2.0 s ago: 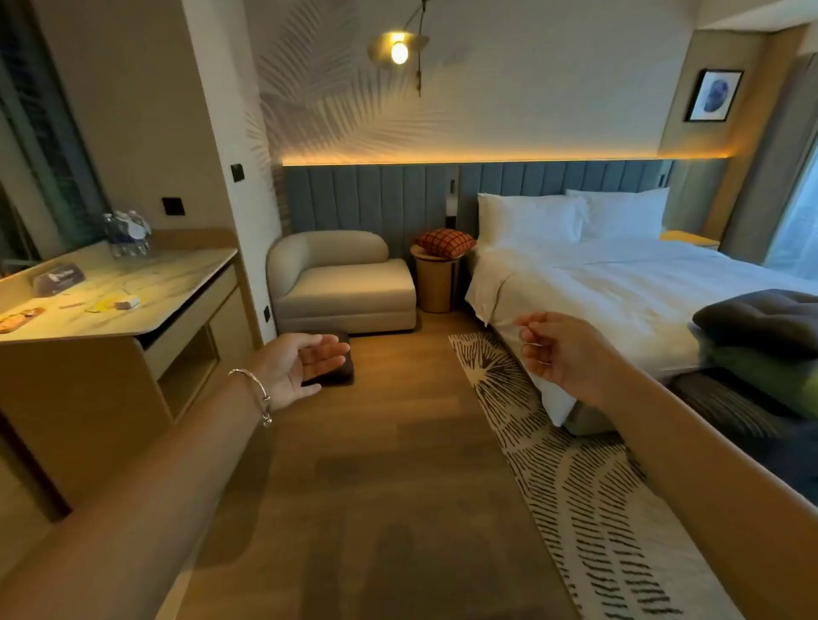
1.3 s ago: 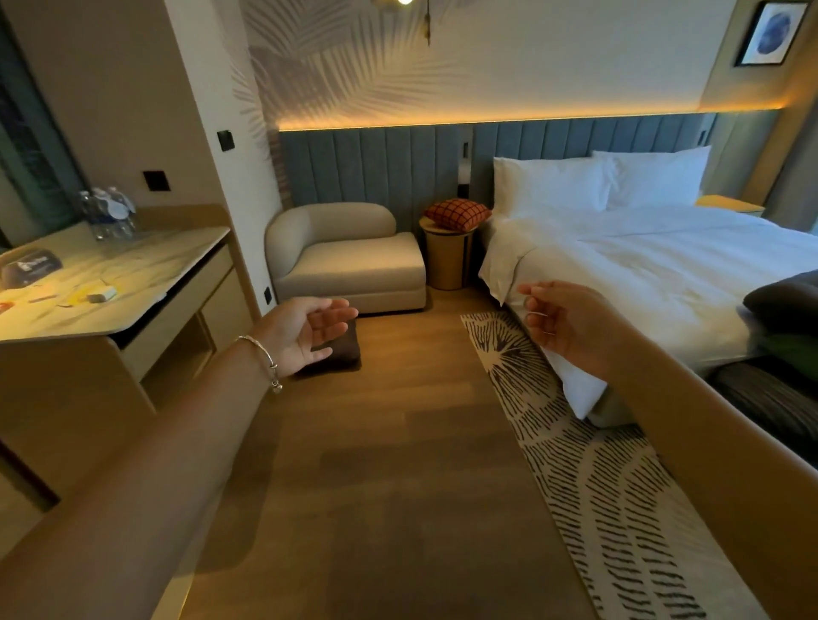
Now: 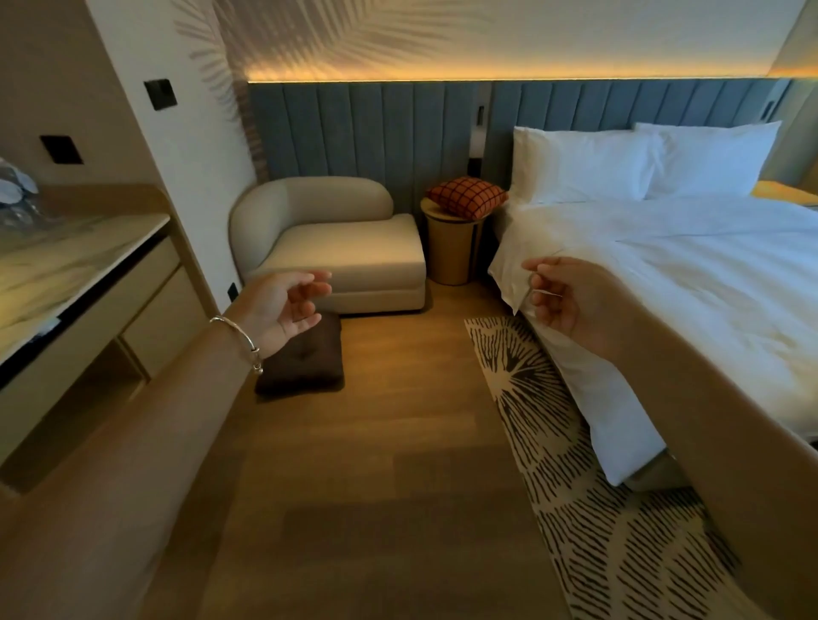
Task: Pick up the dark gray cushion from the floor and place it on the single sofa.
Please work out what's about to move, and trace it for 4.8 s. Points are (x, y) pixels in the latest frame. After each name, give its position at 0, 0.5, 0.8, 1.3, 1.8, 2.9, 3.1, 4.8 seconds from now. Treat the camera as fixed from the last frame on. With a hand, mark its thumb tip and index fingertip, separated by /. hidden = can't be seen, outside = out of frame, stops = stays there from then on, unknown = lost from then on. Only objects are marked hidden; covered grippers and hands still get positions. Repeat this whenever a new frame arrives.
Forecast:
dark gray tufted cushion: (304, 354) (304, 354) (304, 354) (304, 354) (304, 354) (304, 354) (304, 354) (287, 353)
left hand: (313, 279)/(330, 278) (336, 238)/(348, 235) (322, 223)/(333, 221) (316, 199)/(324, 196) (281, 189)/(288, 187) (241, 219)/(246, 216) (241, 247)/(246, 243) (242, 361)/(242, 371)
right hand: (536, 270)/(519, 267) (485, 214)/(473, 211) (448, 205)/(438, 203) (413, 180)/(404, 179) (364, 167)/(357, 166) (306, 198)/(300, 196) (309, 225)/(303, 222) (314, 341)/(318, 352)

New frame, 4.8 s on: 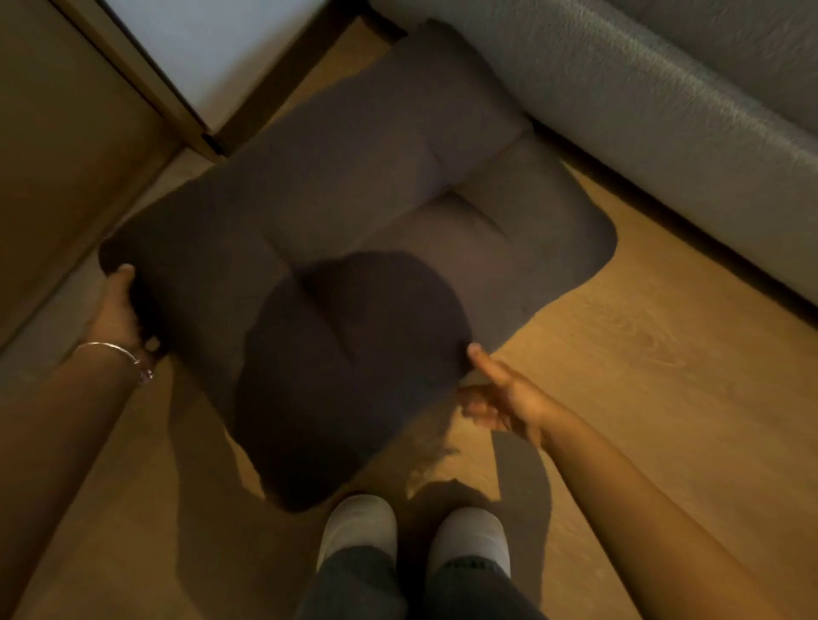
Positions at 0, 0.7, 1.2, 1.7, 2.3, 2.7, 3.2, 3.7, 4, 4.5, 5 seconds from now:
dark gray tufted cushion: (364, 256) (342, 298) (340, 293) hidden hidden hidden hidden hidden hidden hidden hidden
left hand: (130, 261)/(153, 274) (109, 280)/(156, 297) outside unknown
right hand: (471, 341)/(457, 373) (568, 229)/(569, 270) (684, 201)/(633, 228) unknown

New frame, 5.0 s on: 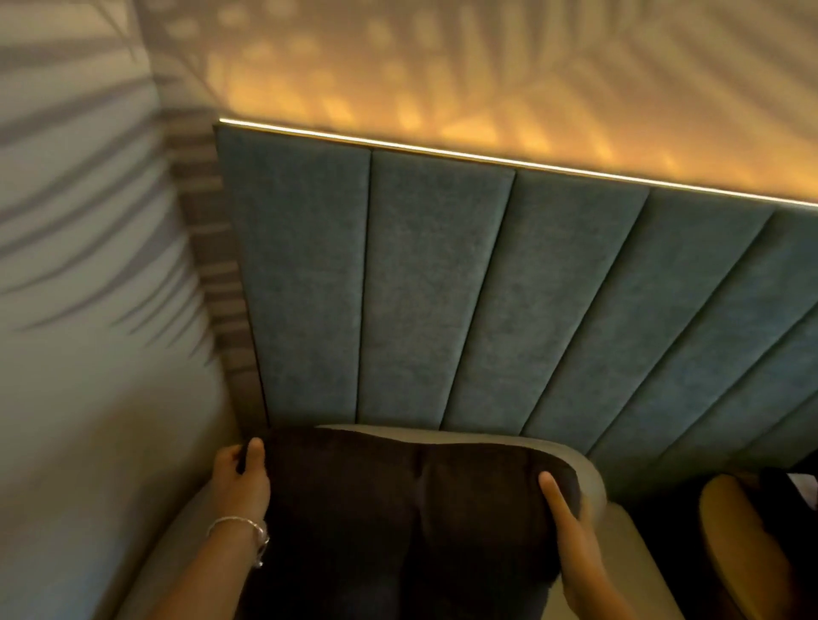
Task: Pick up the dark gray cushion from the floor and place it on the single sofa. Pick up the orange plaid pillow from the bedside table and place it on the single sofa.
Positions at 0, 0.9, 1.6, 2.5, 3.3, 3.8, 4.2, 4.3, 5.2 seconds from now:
dark gray tufted cushion: (412, 537) (409, 473) (407, 479) (388, 498) (449, 617) stops
left hand: (253, 438)/(253, 448) (325, 413)/(284, 418) (359, 399)/(356, 366) (280, 405)/(270, 403) (250, 446)/(257, 441) (527, 553)/(539, 568) outside unknown
right hand: (539, 470)/(549, 471) (499, 407)/(512, 416) (446, 416)/(457, 379) (529, 406)/(511, 417) (601, 485)/(593, 485) outside unknown

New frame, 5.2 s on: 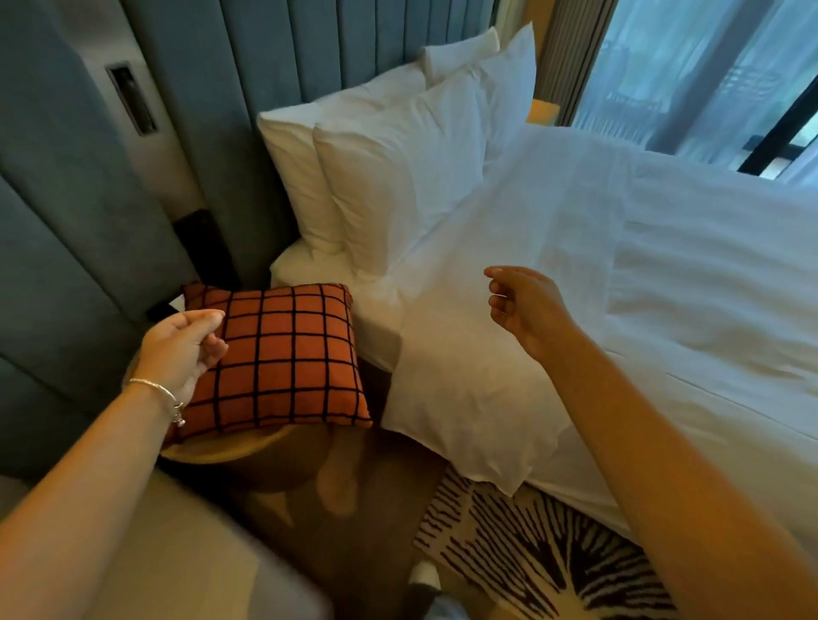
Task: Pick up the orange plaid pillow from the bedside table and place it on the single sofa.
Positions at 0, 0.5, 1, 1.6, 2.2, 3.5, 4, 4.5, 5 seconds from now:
orange plaid pillow: (275, 362) (275, 362) (275, 362) (272, 341) (227, 276) outside outside outside outside
left hand: (218, 313)/(221, 313) (175, 289)/(182, 284) (194, 310)/(188, 312) (173, 333)/(196, 352) (73, 295)/(114, 307) unknown
right hand: (488, 275)/(482, 274) (365, 233)/(363, 236) (327, 244)/(333, 256) (321, 278)/(325, 309) (292, 210)/(289, 228) outside unknown

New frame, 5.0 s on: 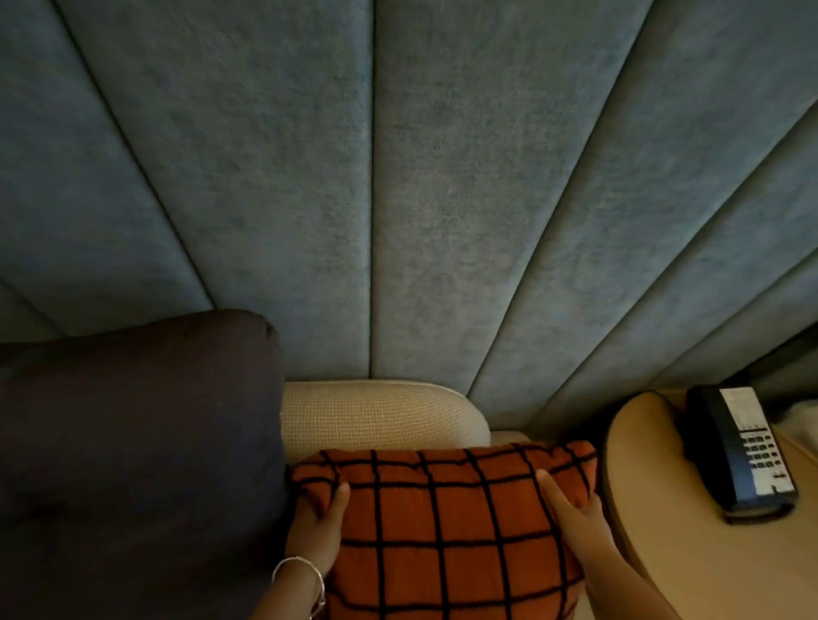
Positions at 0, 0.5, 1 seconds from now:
orange plaid pillow: (447, 537) (453, 544) (462, 552)
left hand: (344, 479)/(322, 476) (387, 510)/(381, 476) (332, 476)/(320, 436)
right hand: (534, 461)/(566, 475) (507, 507)/(541, 453) (595, 456)/(602, 440)

